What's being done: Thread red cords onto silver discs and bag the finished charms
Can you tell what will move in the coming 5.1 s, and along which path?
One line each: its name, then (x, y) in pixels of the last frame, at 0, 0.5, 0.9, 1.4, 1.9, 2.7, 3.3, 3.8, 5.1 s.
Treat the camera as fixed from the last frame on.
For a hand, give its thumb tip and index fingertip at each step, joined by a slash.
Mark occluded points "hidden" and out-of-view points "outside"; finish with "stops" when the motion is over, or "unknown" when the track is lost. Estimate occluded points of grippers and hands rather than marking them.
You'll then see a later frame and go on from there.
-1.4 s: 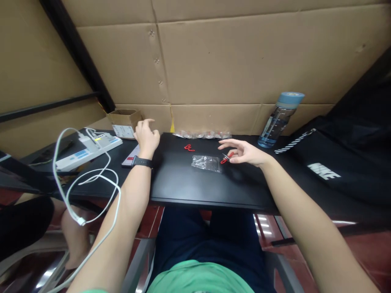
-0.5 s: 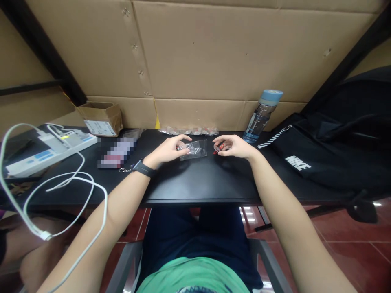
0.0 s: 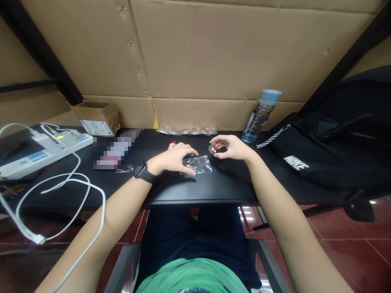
silver disc charm with red cord: (214, 149) (208, 156) (205, 159) (203, 161) (202, 161) (198, 160) (197, 161) (194, 163) (194, 160)
small clear plastic bag: (198, 164) (197, 162) (196, 163) (195, 163) (196, 163) (194, 162) (195, 163) (191, 164) (191, 160)
left hand: (196, 174)/(197, 156) (193, 168)/(196, 155) (192, 168)/(195, 156) (192, 168)/(195, 156) (191, 168)/(195, 156) (192, 168)/(194, 163) (194, 164)/(194, 162) (190, 170)/(193, 162) (194, 168)/(194, 157)
right hand: (215, 157)/(210, 145) (211, 164)/(201, 153) (206, 166)/(199, 158) (207, 168)/(200, 157) (208, 164)/(202, 155) (203, 164)/(202, 155) (202, 165)/(200, 158) (199, 166)/(194, 158) (198, 160)/(195, 151)

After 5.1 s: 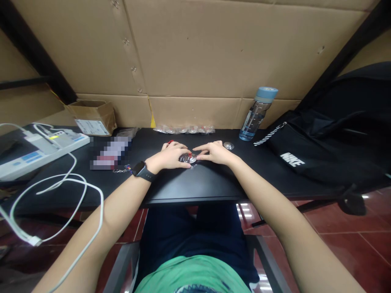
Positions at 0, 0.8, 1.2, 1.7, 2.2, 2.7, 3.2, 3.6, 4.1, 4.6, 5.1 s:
silver disc charm with red cord: (191, 159) (189, 158) (189, 158) (187, 157) (188, 153) (194, 151) stops
small clear plastic bag: (189, 159) (188, 158) (188, 159) (187, 158) (188, 153) (194, 150) (193, 150) (195, 149) (195, 149) (195, 151) (195, 155)
left hand: (191, 167)/(192, 155) (192, 166)/(192, 154) (191, 165)/(193, 155) (190, 165)/(192, 154) (186, 159)/(189, 150) (191, 165)/(196, 159) (190, 165)/(196, 161) (192, 166)/(196, 160) (193, 169)/(196, 162) (191, 167)/(195, 162) (189, 155)/(188, 154)
right hand: (195, 158)/(193, 150) (189, 158)/(191, 150) (193, 156)/(192, 149) (187, 157)/(190, 150) (193, 152)/(195, 144) (199, 154)/(196, 148) (199, 152)/(196, 146) (197, 153)/(192, 144) (197, 151)/(193, 143) (195, 152)/(190, 141) (204, 156)/(202, 153)

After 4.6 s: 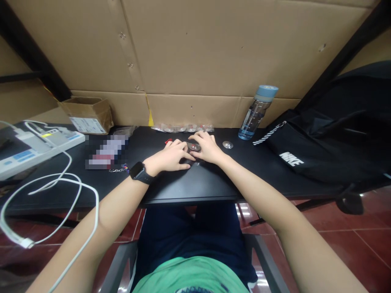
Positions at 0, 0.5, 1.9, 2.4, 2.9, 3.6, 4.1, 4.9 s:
silver disc charm with red cord: (194, 148) (194, 149) (196, 149) (193, 150) (193, 146) (182, 135) hidden hidden
small clear plastic bag: (194, 150) (194, 154) (196, 149) (193, 150) (193, 146) (183, 136) (172, 126) hidden
left hand: (190, 167)/(194, 162) (188, 154)/(187, 153) (192, 152)/(196, 145) (187, 152)/(193, 149) (190, 146)/(193, 146) (179, 138)/(177, 131) (173, 127)/(168, 124) (168, 140)/(168, 140)
right hand: (194, 152)/(189, 140) (203, 155)/(201, 153) (200, 147)/(202, 148) (198, 156)/(192, 149) (196, 151)/(194, 147) (201, 145)/(199, 135) (230, 132)/(228, 127) (227, 147)/(226, 141)

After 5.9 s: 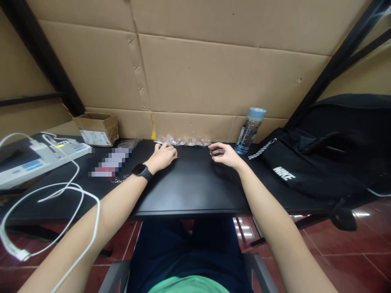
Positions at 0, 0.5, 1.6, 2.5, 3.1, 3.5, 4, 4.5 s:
silver disc: (214, 151) (200, 157) (196, 156) (195, 156) (195, 155) (194, 157) stops
red cord: (176, 157) (185, 152) (192, 157) stops
left hand: (176, 156)/(174, 159) (187, 151)/(186, 153) (192, 158)/(192, 158) stops
right hand: (213, 160)/(209, 149) (201, 157)/(198, 151) (199, 160)/(197, 149) (197, 163)/(196, 150) (196, 162)/(196, 150) (197, 154)/(196, 150) (196, 155)/(196, 151) (195, 158)/(196, 151)

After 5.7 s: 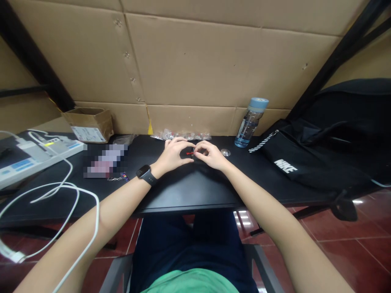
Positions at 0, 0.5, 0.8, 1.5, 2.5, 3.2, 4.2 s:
silver disc: (194, 153) (191, 152) (198, 159) (201, 156) (204, 153) (204, 153) hidden
red cord: (190, 154) (195, 153) (198, 154) (203, 154) (204, 149) (204, 149) hidden
silver disc: (225, 152) (225, 152) (225, 152) hidden (225, 153) (220, 147) (194, 150)
red cord: hidden hidden (167, 150) (167, 150) (168, 151) (178, 152) (190, 149)
left hand: (192, 160)/(194, 148) (192, 160)/(192, 149) (195, 167)/(195, 158) (165, 142)/(169, 140) (166, 154)/(164, 156) (178, 151)/(178, 153) (190, 150)/(190, 150)
right hand: (195, 154)/(195, 154) (198, 153)/(199, 154) (200, 153)/(200, 155) (204, 154)/(205, 155) (224, 156)/(223, 149) (222, 152)/(219, 144) (196, 156)/(195, 145)

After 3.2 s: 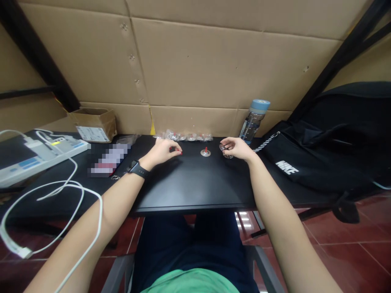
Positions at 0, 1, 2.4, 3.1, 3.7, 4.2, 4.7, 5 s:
silver disc: (222, 147) (197, 150) (196, 149) (192, 150) (195, 151) stops
red cord: (181, 152) (193, 149) (195, 152) (192, 151) (192, 151) (192, 150) stops
left hand: (181, 152)/(180, 153) (192, 150)/(192, 150) (194, 151)/(195, 152) (191, 150)/(192, 151) (193, 157)/(197, 144) (195, 157)/(197, 144) (195, 159)/(197, 147) (195, 159)/(197, 149)
right hand: (223, 153)/(220, 144) (198, 156)/(198, 145) (197, 155)/(197, 145) (192, 159)/(194, 145) (196, 151)/(198, 142) (197, 147)/(197, 149) (196, 152)/(197, 153) (198, 152)/(199, 154)

